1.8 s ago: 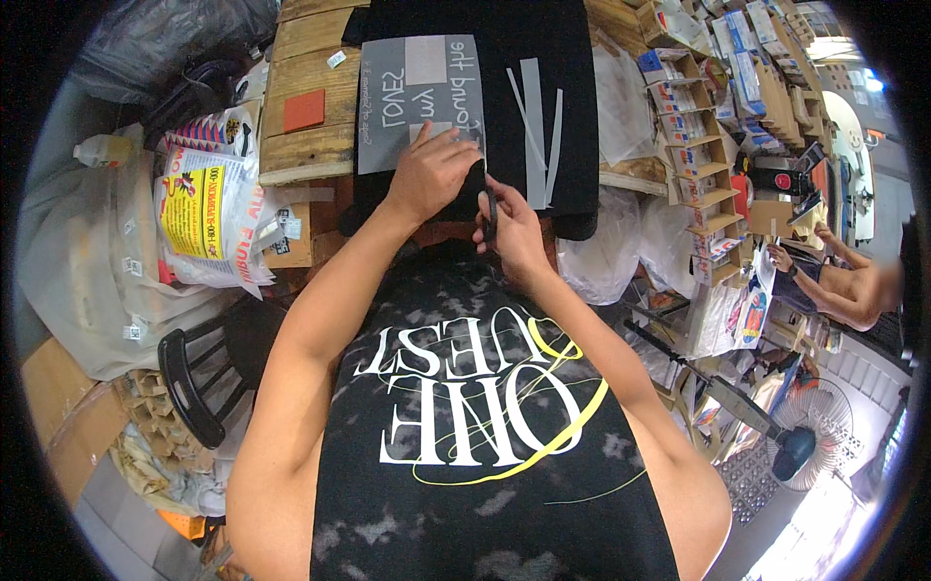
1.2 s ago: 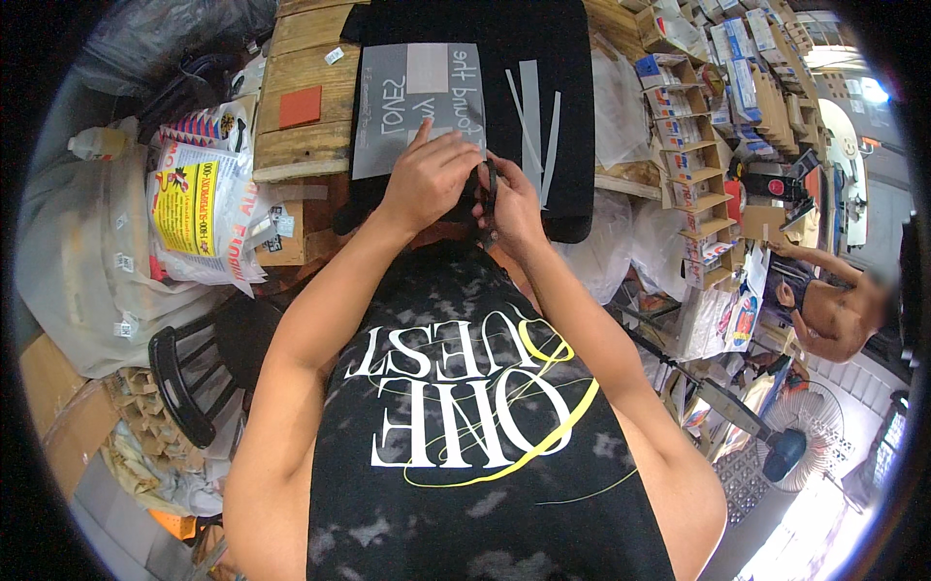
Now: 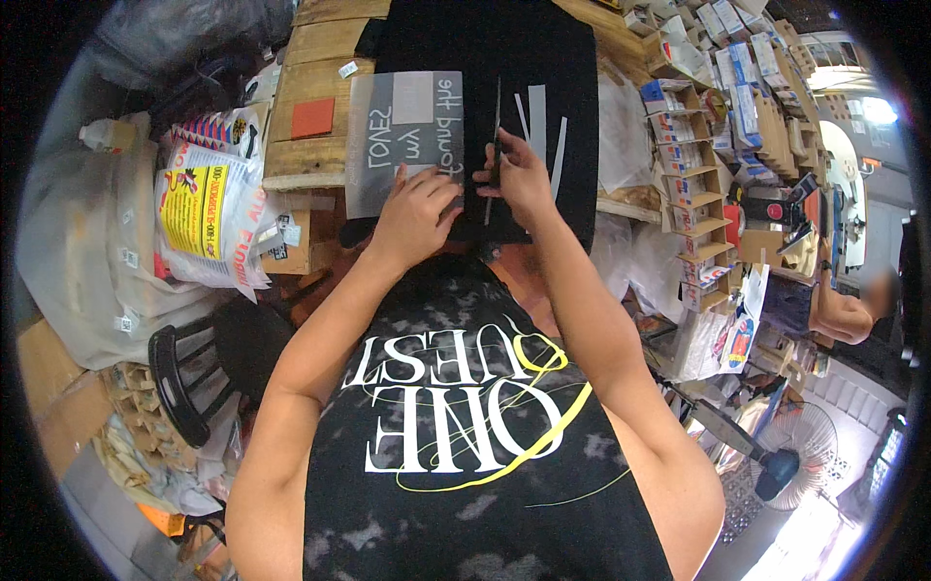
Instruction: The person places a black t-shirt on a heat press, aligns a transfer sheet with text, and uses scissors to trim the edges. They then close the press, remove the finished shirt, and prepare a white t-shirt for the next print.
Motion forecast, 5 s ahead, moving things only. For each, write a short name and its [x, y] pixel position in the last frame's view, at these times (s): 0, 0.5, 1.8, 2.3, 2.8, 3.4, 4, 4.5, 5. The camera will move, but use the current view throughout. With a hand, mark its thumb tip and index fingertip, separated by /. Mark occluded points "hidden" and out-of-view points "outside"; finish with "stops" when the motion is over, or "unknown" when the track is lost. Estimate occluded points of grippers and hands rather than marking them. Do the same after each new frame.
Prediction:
large transfer sheet with white and red lettering: [406, 141] [427, 125] [489, 81] [493, 58] stops
black-handled scissors: [498, 138] [628, 120] [700, 194] stops
bunch of translucent film strips: [538, 134] [626, 82] hidden hidden hidden hidden hidden hidden hidden
left hand: [453, 210]/[456, 190] [449, 204]/[449, 175] [437, 148]/[426, 118] [444, 121]/[431, 89] [442, 16]/[445, 1] [430, 6]/outside [421, 1]/[423, 2] [367, 79]/[365, 89] [361, 154]/[351, 157]
right hand: [500, 157]/[496, 135] [623, 138]/[627, 123] [521, 164]/[543, 135] [530, 133]/[548, 106] [532, 135]/[550, 110] [531, 135]/[551, 107] [412, 235]/[403, 201] [593, 147]/[605, 145] [586, 149]/[593, 156]

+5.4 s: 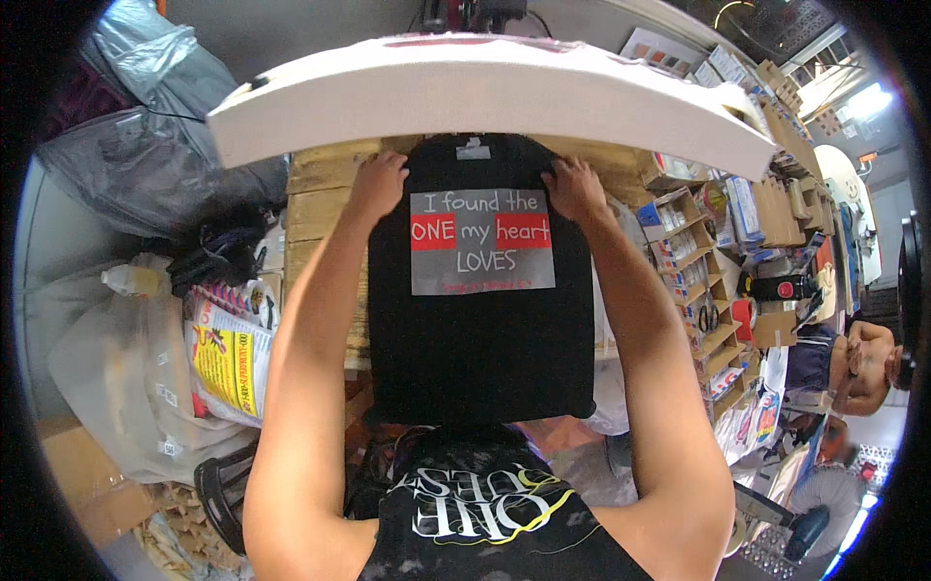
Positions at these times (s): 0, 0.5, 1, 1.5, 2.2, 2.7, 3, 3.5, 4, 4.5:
left hand: [405, 172]/[404, 161] [381, 187]/[369, 195] [429, 318]/[422, 289] [433, 321]/[425, 291] [435, 320]/[422, 288] [435, 320]/[423, 289] [433, 320]/[423, 290] [432, 321]/[421, 290] [432, 323]/[423, 292] [362, 256]/[389, 264]
right hand: [545, 172]/[557, 163] [573, 185]/[591, 187] [533, 313]/[548, 281] [530, 313]/[546, 283] [532, 312]/[548, 283] [532, 311]/[548, 283] [532, 312]/[548, 285] [531, 313]/[546, 286] [533, 313]/[546, 286] [594, 251]/[556, 262]

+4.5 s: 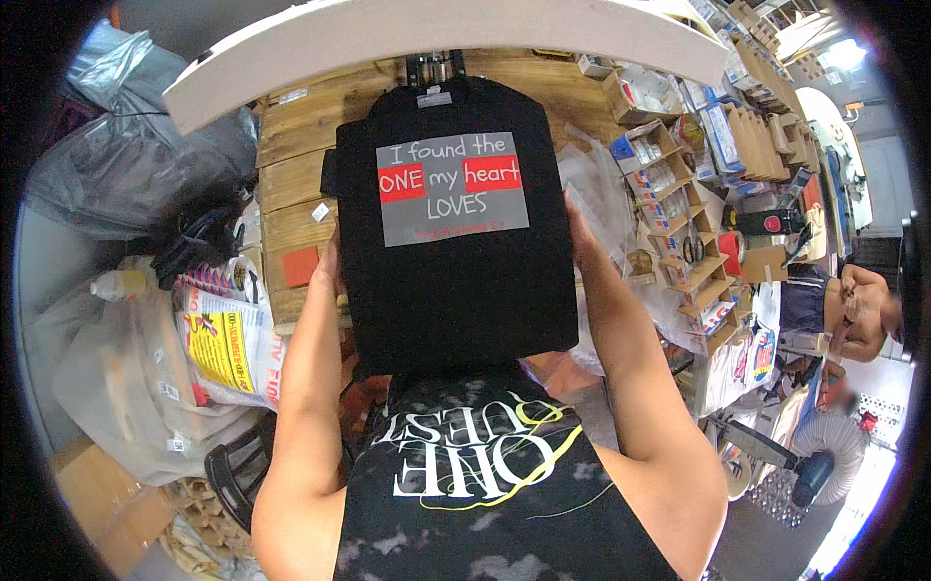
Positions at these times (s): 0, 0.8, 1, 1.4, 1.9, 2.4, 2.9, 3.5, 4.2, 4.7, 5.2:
left hand: [335, 216]/[364, 221] [282, 192]/[294, 176] [283, 195]/[291, 179] [272, 185]/[289, 166] [284, 179]/[291, 169] [284, 187]/[295, 179] [261, 184]/[270, 171] [280, 187]/[295, 191] [400, 266]/[398, 241] [398, 264]/[397, 241] [336, 211]/[351, 212]
right hand: [568, 186]/[531, 200] [613, 145]/[605, 141] [612, 149]/[604, 144] [618, 145]/[605, 139] [615, 137]/[608, 138] [612, 154]/[609, 152] [620, 143]/[613, 137] [608, 149]/[595, 159] [517, 254]/[527, 221] [521, 249]/[528, 222] [564, 193]/[548, 204]

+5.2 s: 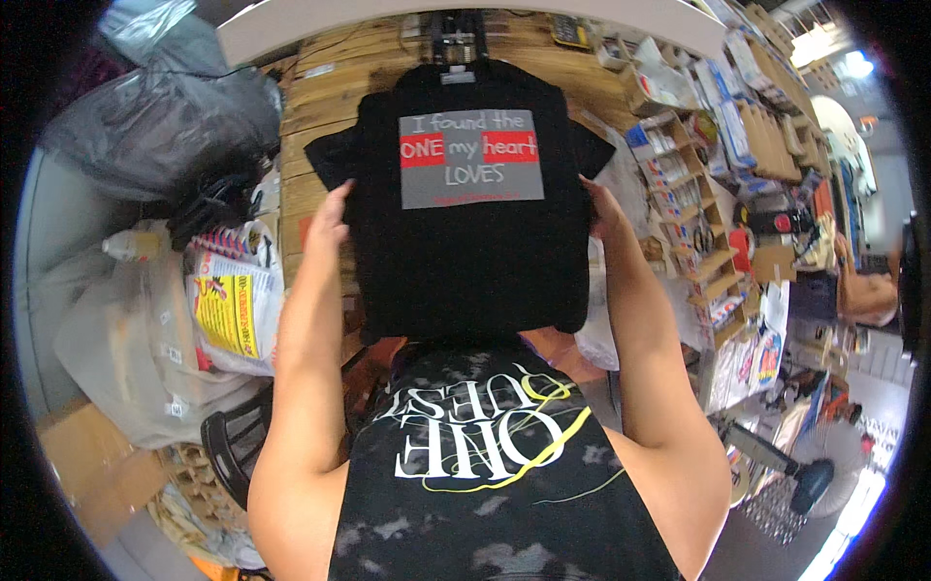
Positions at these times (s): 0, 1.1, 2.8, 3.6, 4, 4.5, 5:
black t-shirt: [473, 211] [473, 208] [486, 254] [512, 252] stops
red and white heat press top with black handle: [468, 4] [468, 4] [451, 91] [465, 94] [511, 97] [494, 88] [487, 79]
left hand: [355, 180]/[370, 183] [347, 274]/[346, 269] [393, 232]/[386, 226] [343, 78]/[350, 64] [601, 233]/[597, 211] [562, 200]/[543, 170] [517, 156]/[529, 107]
right hand: [579, 176]/[562, 187] [593, 245]/[602, 240] [520, 139]/[536, 125] [456, 277]/[470, 259] [542, 558]/[541, 559] [549, 578]/[552, 578] outside

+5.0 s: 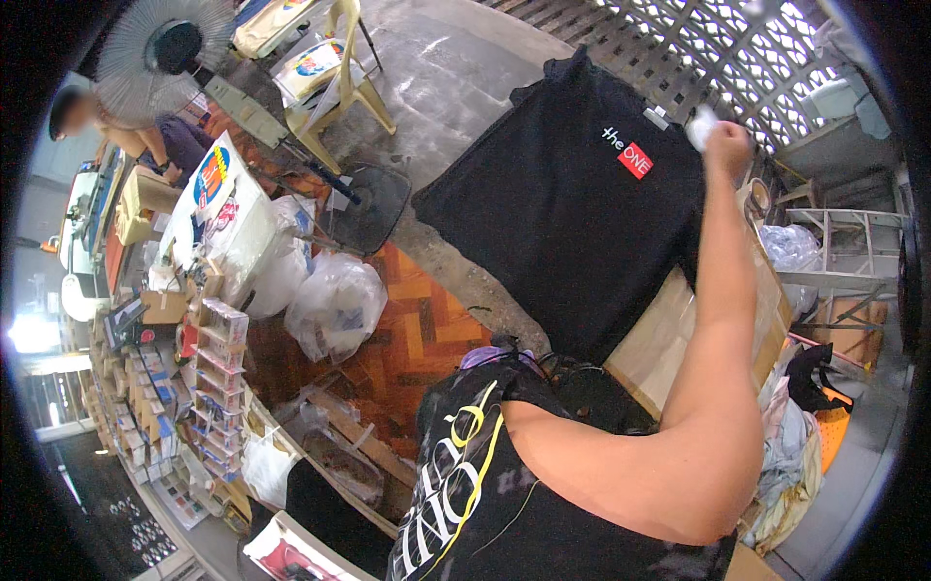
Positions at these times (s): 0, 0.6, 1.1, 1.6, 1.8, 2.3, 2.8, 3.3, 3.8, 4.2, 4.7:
small clear transfer film: [703, 131] [354, 468] [283, 455] hidden hidden hidden hidden hidden hidden hidden hidden
left hand: [299, 580]/outside [312, 565]/[313, 573] [318, 571]/[323, 577] [332, 571]/[323, 572] [328, 569]/[305, 564] [338, 568]/[329, 561] [331, 567]/[325, 562] stops
right hand: [717, 130]/[715, 129] [350, 433]/[348, 431] [280, 433]/[275, 426] [311, 560]/[293, 570] [330, 573]/outside [336, 574]/outside [336, 571]/outside outside outside [337, 579]/outside outside

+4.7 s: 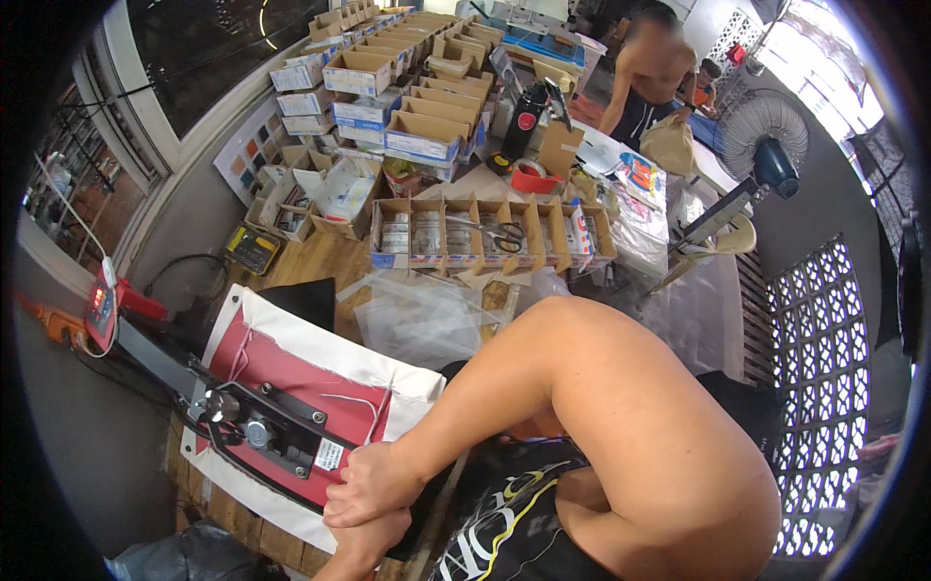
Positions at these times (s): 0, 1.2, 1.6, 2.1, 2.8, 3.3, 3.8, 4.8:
black t-shirt: [428, 508] [428, 508] [449, 459] [415, 457] [587, 453] [808, 433] [764, 448] hidden
red and white heat press top with black handle: [303, 418] [320, 430] [323, 452] stops
left hand: [368, 486]/[352, 473] [351, 479]/[336, 465] [321, 541]/[328, 513] [402, 527]/[390, 514] outside/[314, 570] [796, 327]/[789, 320] [653, 414]/[647, 402] outside
right hand: [372, 511]/[339, 513] [368, 510]/[320, 524] [517, 422]/[513, 405] [521, 406]/[519, 384] [660, 323]/[642, 308] [841, 482]/[843, 479] [716, 473]/[720, 462] outside

